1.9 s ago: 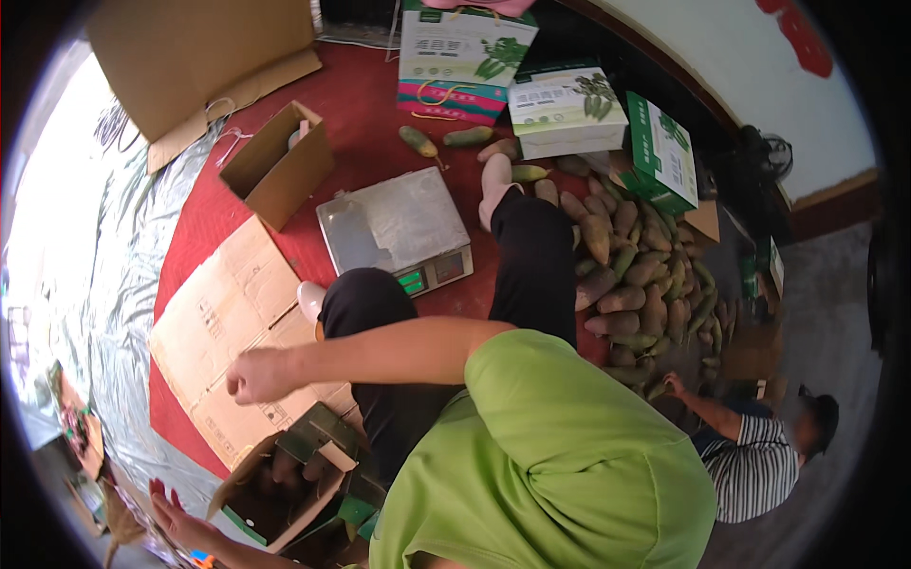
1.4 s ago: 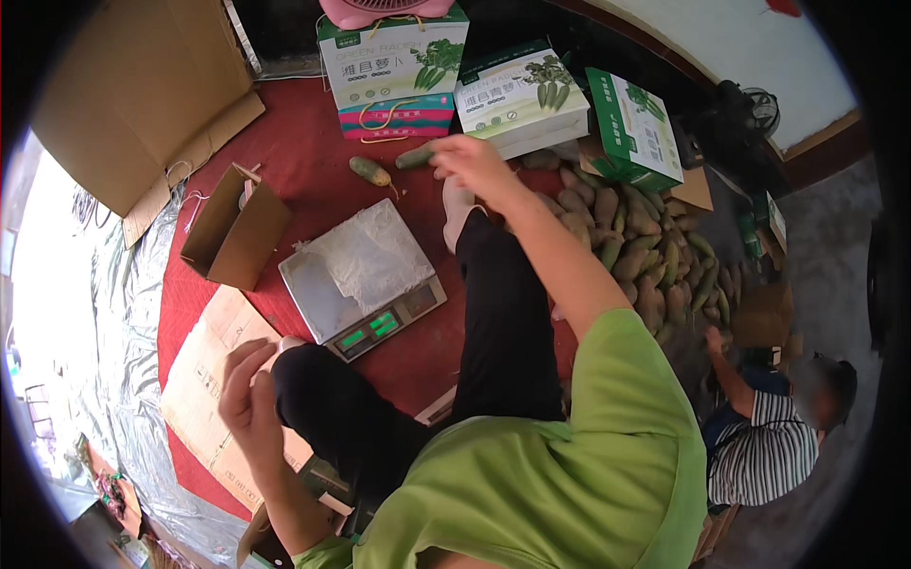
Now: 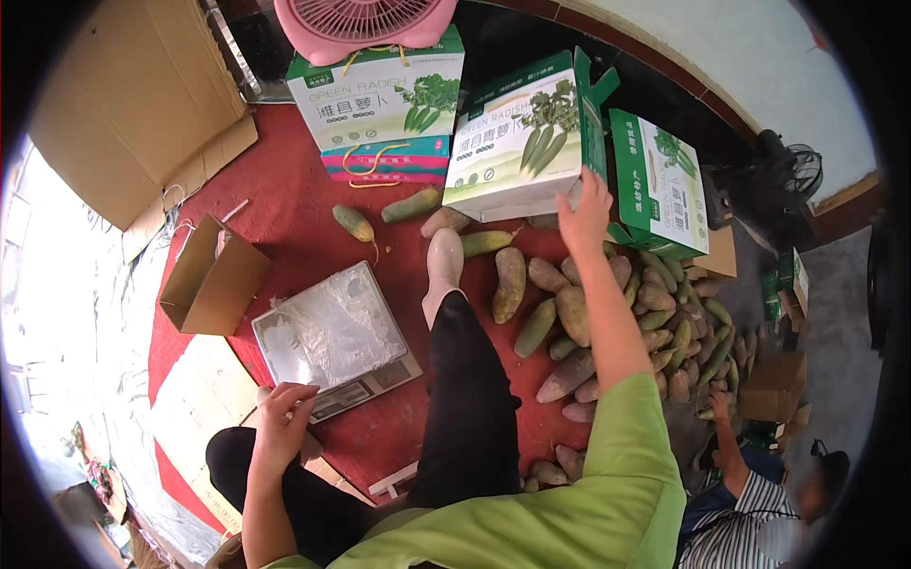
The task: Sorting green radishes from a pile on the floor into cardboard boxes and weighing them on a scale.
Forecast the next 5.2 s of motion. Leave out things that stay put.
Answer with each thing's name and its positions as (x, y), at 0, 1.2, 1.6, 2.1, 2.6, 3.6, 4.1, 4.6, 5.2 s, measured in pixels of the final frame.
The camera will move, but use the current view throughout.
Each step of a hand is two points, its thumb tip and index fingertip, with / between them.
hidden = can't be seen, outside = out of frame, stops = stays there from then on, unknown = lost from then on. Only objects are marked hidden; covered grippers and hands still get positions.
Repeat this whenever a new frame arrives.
white and green radish gift box with yellow handles: (524, 139) (556, 220) (559, 219) (547, 224) (530, 214) (303, 300) (310, 316) (311, 312) (317, 312)
left hand: (311, 404)/(315, 391) (303, 406)/(305, 395) (307, 404)/(309, 394) (307, 412)/(309, 401) (298, 416)/(298, 405) (300, 428)/(287, 388) (289, 429)/(276, 394) (199, 422)/(204, 420) (281, 353)/(272, 336)
right hand: (561, 197)/(586, 168) (650, 232)/(674, 220) (655, 229)/(669, 229) (643, 241)/(644, 235) (594, 151)/(611, 147) (383, 316)/(377, 309) (397, 331)/(395, 321) (403, 336)/(397, 327) (404, 336)/(392, 330)

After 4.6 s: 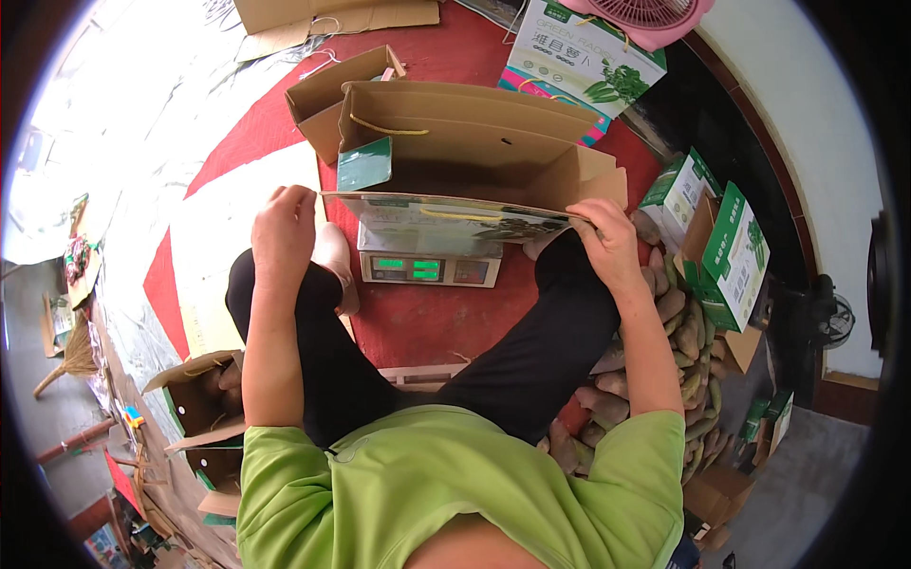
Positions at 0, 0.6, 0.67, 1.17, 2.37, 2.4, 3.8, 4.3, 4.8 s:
white and green radish gift box with yellow handles: (477, 168) (475, 173) (471, 170) (451, 170) (441, 175) (440, 174) (467, 179) (458, 180) (441, 171)
left hand: (308, 194)/(309, 198) (442, 180)/(438, 163) (421, 179)/(413, 162) (310, 166)/(326, 133) (359, 180)/(361, 160) (359, 180)/(361, 160) (344, 157)/(355, 127) (348, 182)/(364, 142) (343, 171)/(364, 141)
right hand: (577, 221)/(578, 212) (582, 220)/(579, 210) (581, 220)/(578, 209) (583, 217)/(580, 207) (586, 211)/(584, 203) (587, 212)/(585, 203) (609, 330)/(611, 325) (503, 415)/(501, 415) (521, 436)/(522, 435)

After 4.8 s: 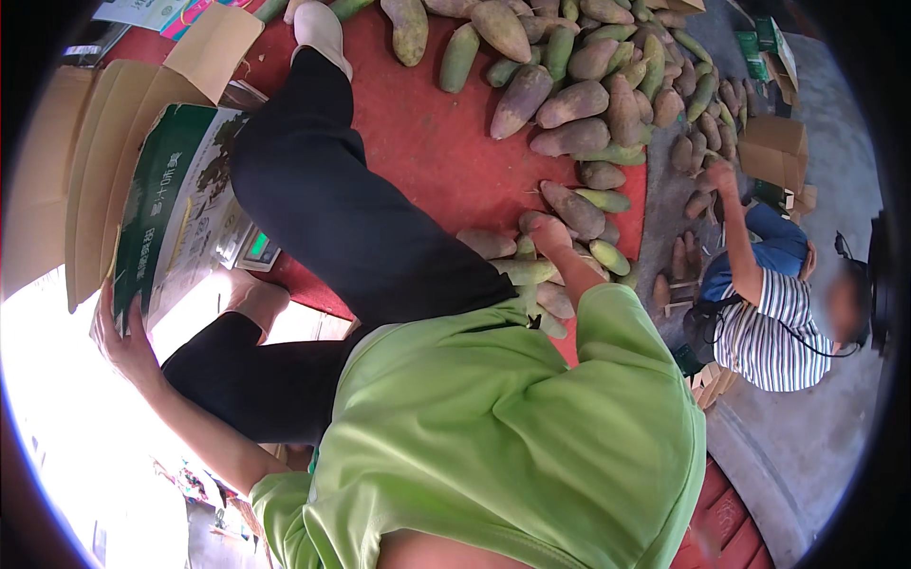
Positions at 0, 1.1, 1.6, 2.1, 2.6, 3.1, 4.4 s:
white and green radish gift box with yellow handles: (164, 192) (152, 200) (133, 235) (124, 252) (126, 265) (138, 228) (151, 196)
plump brown radish: (487, 243) hidden (463, 11) (145, 217) (218, 226) hidden hidden
left hand: (128, 302)/(106, 282) (142, 303)/(136, 295) (151, 311)/(145, 300) (158, 316)/(152, 303) (164, 316)/(153, 305) (144, 312)/(142, 297) (149, 315)/(141, 298)
right hand: (529, 232)/(530, 229) (489, 227)/(485, 206) (460, 32)/outside (160, 226)/(122, 215) (225, 237)/(202, 219) unknown

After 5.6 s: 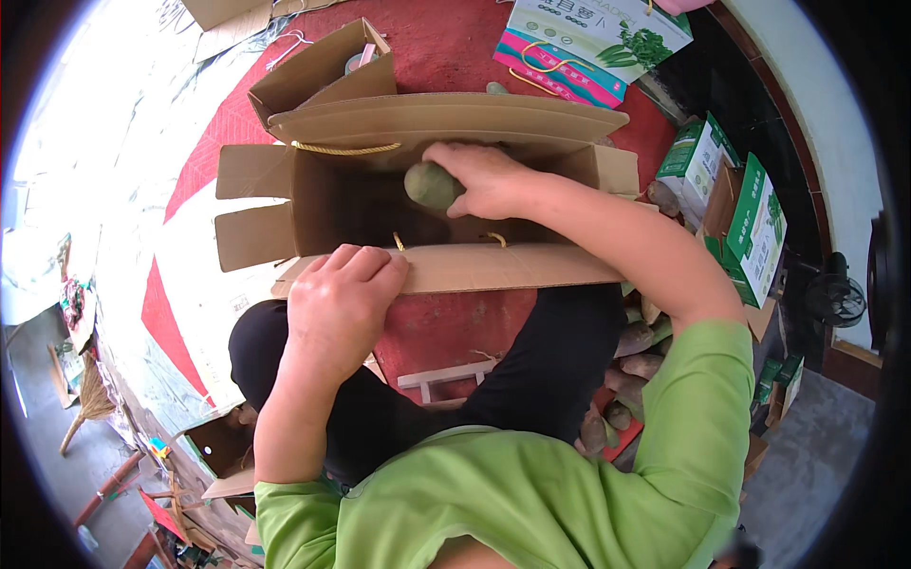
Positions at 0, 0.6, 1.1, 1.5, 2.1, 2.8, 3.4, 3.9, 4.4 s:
white and green radish gift box with yellow handles: (434, 196) (427, 198) (456, 205) (488, 202) (468, 193) (521, 206) (489, 204) (502, 212) (508, 216)
green radish: (431, 185) (418, 191) (446, 199) stops
short brownish radish: hidden hidden hidden (602, 425) (556, 418) (585, 384) (691, 218) (588, 233) (588, 233)
left hand: (386, 286)/(395, 266) (391, 290)/(400, 266) (373, 274)/(391, 254) (359, 254)/(372, 237) (354, 230)/(363, 210) (444, 291)/(461, 271) (461, 304)/(469, 283) (444, 289)/(464, 271) (411, 251)/(434, 235)
right hand: (453, 211)/(436, 162) (435, 212)/(426, 178) (445, 160)/(429, 125) (663, 290)/(667, 273) (555, 424)/(562, 408) (575, 392)/(596, 373) (666, 234)/(703, 170) (573, 185)/(582, 141) (621, 370)/(627, 365)

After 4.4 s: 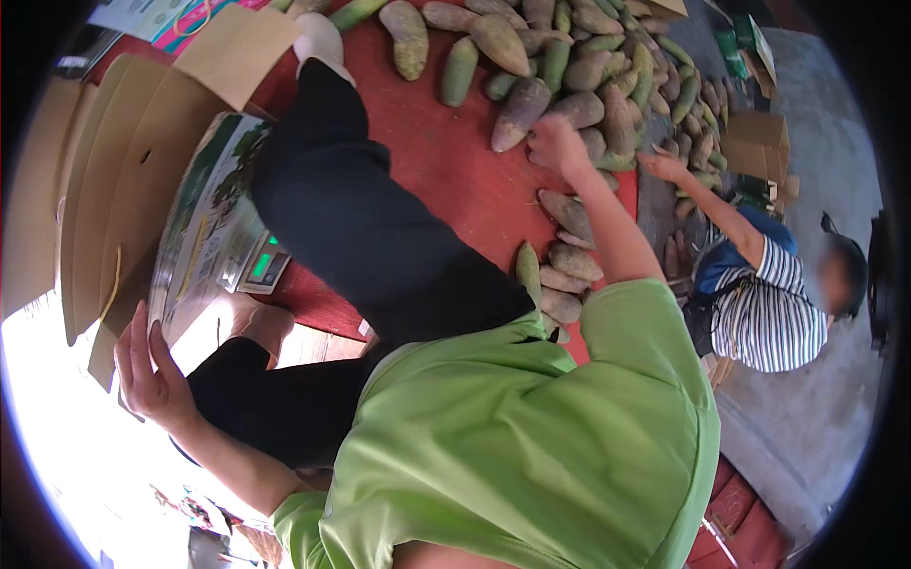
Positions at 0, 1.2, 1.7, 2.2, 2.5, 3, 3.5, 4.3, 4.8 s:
white and green radish gift box with yellow handles: (178, 206) (168, 213) (143, 231) (141, 235) (155, 207) (172, 211) (170, 211) (181, 201) (179, 204)
long purplish-brown radish: (567, 215) (544, 202) outside (172, 221) (205, 181) stops
long green radish: (528, 272) (528, 272) (528, 272) (528, 272) (528, 272) (528, 272) (528, 272) (519, 261) (543, 201)
left hand: (147, 324)/(139, 305) (153, 322)/(143, 311) (190, 320)/(169, 298) (185, 330)/(168, 295) (168, 310)/(160, 288) (150, 309)/(143, 286) (137, 310)/(125, 288) (145, 312)/(135, 294) (150, 311)/(140, 292)
right hand: (532, 143)/(536, 132) (552, 230)/(566, 200) (437, 39)/outside (211, 189)/(183, 171) (148, 142)/(130, 123) (569, 149)/(573, 130) (581, 197)/(589, 185) (504, 274)/(521, 259) (522, 197)/(548, 181)

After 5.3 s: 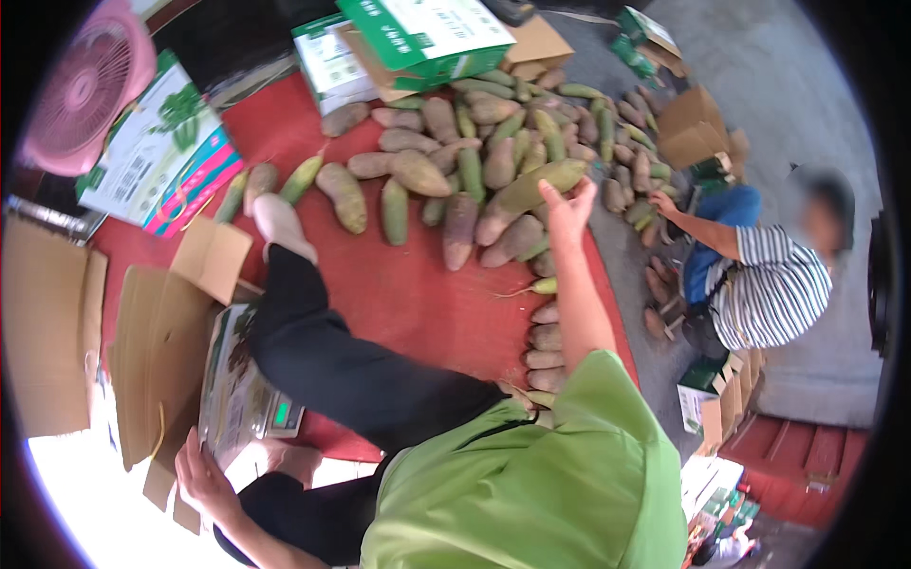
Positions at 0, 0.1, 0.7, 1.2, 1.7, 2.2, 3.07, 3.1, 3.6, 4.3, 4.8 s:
white and green radish gift box with yellow handles: (199, 370) (201, 367) (181, 391) (171, 402) (181, 367) (198, 374) (192, 368) (191, 370) (195, 368) (173, 393) (175, 413)
long green radish: (538, 189) (523, 175) (107, 308) (153, 415) hidden hidden hidden hidden hidden (197, 409) (197, 409)
tan-brown oval radish: (547, 337) (547, 337) hidden hidden hidden hidden (556, 340) (555, 340) (552, 340) (536, 327) (230, 258)
left hand: (200, 448)/(191, 430) (203, 445)/(195, 426) (225, 452)/(208, 429) (230, 453)/(212, 434) (224, 458)/(207, 439) (196, 449)/(184, 430) (173, 458)/(162, 441) (173, 458)/(162, 441) (188, 456)/(173, 440) (243, 455)/(220, 449) (233, 459)/(209, 449)
right hand: (544, 182)/(573, 172) (526, 174)/(557, 157) (148, 304)/(121, 211) (176, 403)/(145, 395) (188, 447)/(187, 443) (370, 233)/(365, 220) (566, 338)/(577, 323) (565, 340)/(577, 323) (564, 355)/(575, 330) (533, 324)/(539, 319) (327, 215)/(324, 159)

